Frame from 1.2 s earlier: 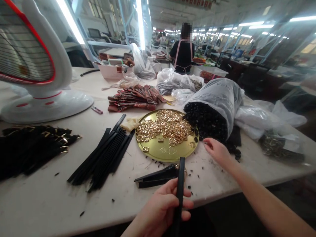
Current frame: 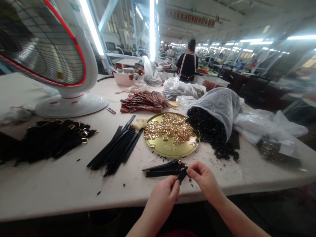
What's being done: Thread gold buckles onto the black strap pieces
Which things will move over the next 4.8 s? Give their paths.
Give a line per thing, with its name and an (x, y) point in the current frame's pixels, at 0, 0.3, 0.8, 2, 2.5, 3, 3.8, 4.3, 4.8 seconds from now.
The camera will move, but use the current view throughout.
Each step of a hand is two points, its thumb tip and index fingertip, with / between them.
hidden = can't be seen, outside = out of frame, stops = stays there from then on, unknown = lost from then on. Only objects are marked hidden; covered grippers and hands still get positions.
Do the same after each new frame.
black strap: (181, 176) (180, 180) (178, 167) hidden hidden (179, 166) (179, 167) (180, 172) (181, 176)
gold buckle: hidden hidden hidden hidden hidden (182, 157) (179, 162) (178, 172) (179, 176)
left hand: (180, 181)/(181, 191) (179, 184)/(182, 192) (178, 172)/(175, 163) unknown
right hand: (187, 171)/(189, 173) (185, 177)/(183, 173) (180, 172)/(181, 163) unknown

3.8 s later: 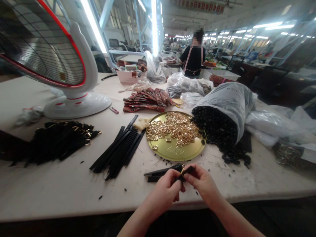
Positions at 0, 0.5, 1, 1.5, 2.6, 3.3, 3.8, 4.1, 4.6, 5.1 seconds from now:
black strap: (183, 175) (184, 182) (185, 188) (187, 184) (182, 177) (176, 178) (182, 169) (181, 168) (182, 168) (180, 192)
gold buckle: (183, 170) (182, 183) (182, 186) (181, 181) hidden hidden hidden (185, 174) (179, 169) (180, 186)
small black loop: hidden hidden hidden hidden (191, 165) (182, 170) (184, 161) (180, 165) hidden hidden
left hand: (180, 183)/(183, 182) (186, 186)/(182, 191) (186, 191)/(184, 197) (188, 184)/(181, 185) (183, 180)/(181, 182) (178, 181)/(176, 187) (181, 172)/(178, 178) (183, 170)/(181, 176) (180, 173)/(175, 163) (180, 189)/(173, 178)
right hand: (183, 177)/(184, 173) (187, 181)/(185, 185) (187, 189)/(187, 189) (191, 191)/(184, 185) (192, 163)/(189, 161) (185, 173)/(184, 172) (187, 164)/(184, 159) (184, 164)/(181, 161) (185, 170)/(182, 170) (184, 193)/(182, 188)

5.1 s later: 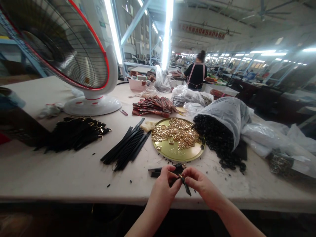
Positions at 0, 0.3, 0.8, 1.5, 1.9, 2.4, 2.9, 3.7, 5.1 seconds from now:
black strap: (182, 180) (181, 187) (181, 183) (185, 185) (185, 185) (186, 192) (179, 174) (169, 170) hidden
black strap: hidden hidden hidden hidden hidden hidden hidden (143, 153) (187, 180)
gold buckle: (181, 176) (184, 182) (187, 173) (189, 176) (190, 178) (193, 187) (185, 170) hidden hidden
left hand: (181, 179)/(175, 170) (180, 186)/(176, 177) (181, 192)/(181, 186) (187, 189)/(186, 187) (183, 191)/(183, 190) (185, 200)/(186, 194) (180, 177)/(180, 176) (140, 155)/(141, 156) (189, 169)/(191, 169)
right hand: (185, 180)/(183, 178) (184, 190)/(185, 187) (185, 177)/(192, 178) (189, 184)/(188, 184) (189, 185)/(188, 181) (191, 195)/(190, 192) (186, 172)/(187, 175) (193, 162)/(190, 161) (213, 146)/(213, 148)

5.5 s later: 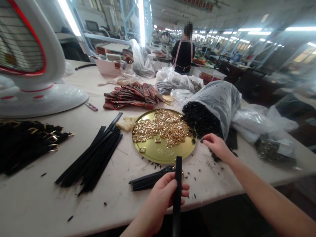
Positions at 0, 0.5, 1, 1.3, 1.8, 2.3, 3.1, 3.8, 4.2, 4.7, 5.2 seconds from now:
black strap: (177, 191) (177, 182) (178, 185) (178, 187) (177, 185) (175, 185) (179, 189) (164, 162) (165, 168) (161, 178) (159, 182)
gold buckle: hidden hidden hidden hidden hidden hidden hidden hidden (185, 138) (176, 171) (170, 191)
small black loop: (202, 141) (187, 162) (190, 170) (187, 175) (184, 173) (182, 175) hidden hidden hidden hidden hidden
left hand: (180, 180)/(183, 178) (176, 182)/(178, 187) (174, 192)/(175, 198) (174, 196)/(175, 202) (172, 191)/(174, 200) (173, 190)/(174, 196) (178, 195)/(176, 188) (163, 167)/(163, 176) (164, 176)/(164, 184) (166, 186)/(165, 188) (167, 184)/(166, 189)
right hand: (205, 141)/(203, 140) (191, 165)/(189, 164) (193, 172)/(191, 172) (189, 177)/(189, 178) (188, 178)/(183, 170) (187, 178)/(181, 172) (180, 189)/(177, 189) (180, 138)/(181, 139) (186, 138)/(184, 137) (178, 174)/(174, 164) (171, 197)/(168, 182)

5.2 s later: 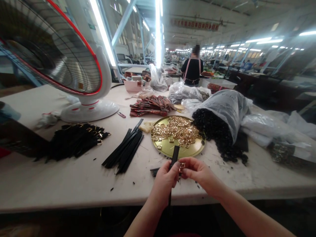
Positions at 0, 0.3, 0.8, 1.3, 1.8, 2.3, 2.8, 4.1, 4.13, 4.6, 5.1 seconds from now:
black strap: (174, 163) (176, 162) (180, 161) (182, 164) (186, 170) (182, 168) (182, 164) (183, 175) (184, 174) (183, 163) (182, 158)
gold buckle: (182, 167) (183, 162) (185, 164) (192, 156) (190, 159) (186, 159) (181, 165) (183, 171) (183, 171) hidden hidden
left hand: (180, 163)/(179, 169) (184, 166)/(181, 168) (187, 165)/(184, 168) (183, 166)/(186, 173) (185, 174)/(186, 180) (182, 172)/(185, 176) (183, 169)/(184, 171) (188, 176)/(187, 182) (188, 175)/(186, 182) (185, 165)/(183, 168) (185, 157)/(182, 162)
right hand: (182, 169)/(180, 162) (185, 163)/(184, 159) (188, 168)/(185, 162) (195, 159)/(195, 159) (194, 159)/(193, 157) (189, 160)/(188, 159) (183, 166)/(183, 164) (189, 172)/(188, 175) (189, 172)/(188, 174) (197, 155)/(194, 156) (195, 139)/(195, 137)

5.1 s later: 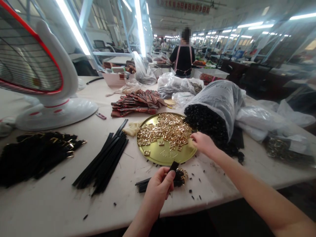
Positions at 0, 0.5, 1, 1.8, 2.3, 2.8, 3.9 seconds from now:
black strap: (172, 170) (171, 183) (172, 188) (175, 181) (175, 197) (179, 214) (177, 197)
gold buckle: hidden hidden hidden (173, 181) (177, 192) (180, 204) hidden
small black loop: hidden (176, 175) (176, 185) hidden hidden hidden hidden
left hand: (175, 170)/(173, 175) (174, 187)/(175, 189) (175, 191)/(176, 196) (173, 185)/(174, 187) (176, 200)/(179, 199) (180, 212)/(182, 208) (180, 200)/(181, 198)
right hand: (188, 141)/(187, 139) (181, 179)/(173, 173) (180, 187)/(179, 181) (180, 183)/(180, 181) (179, 193)/(177, 193) (181, 217)/(186, 207) (182, 192)/(180, 191)

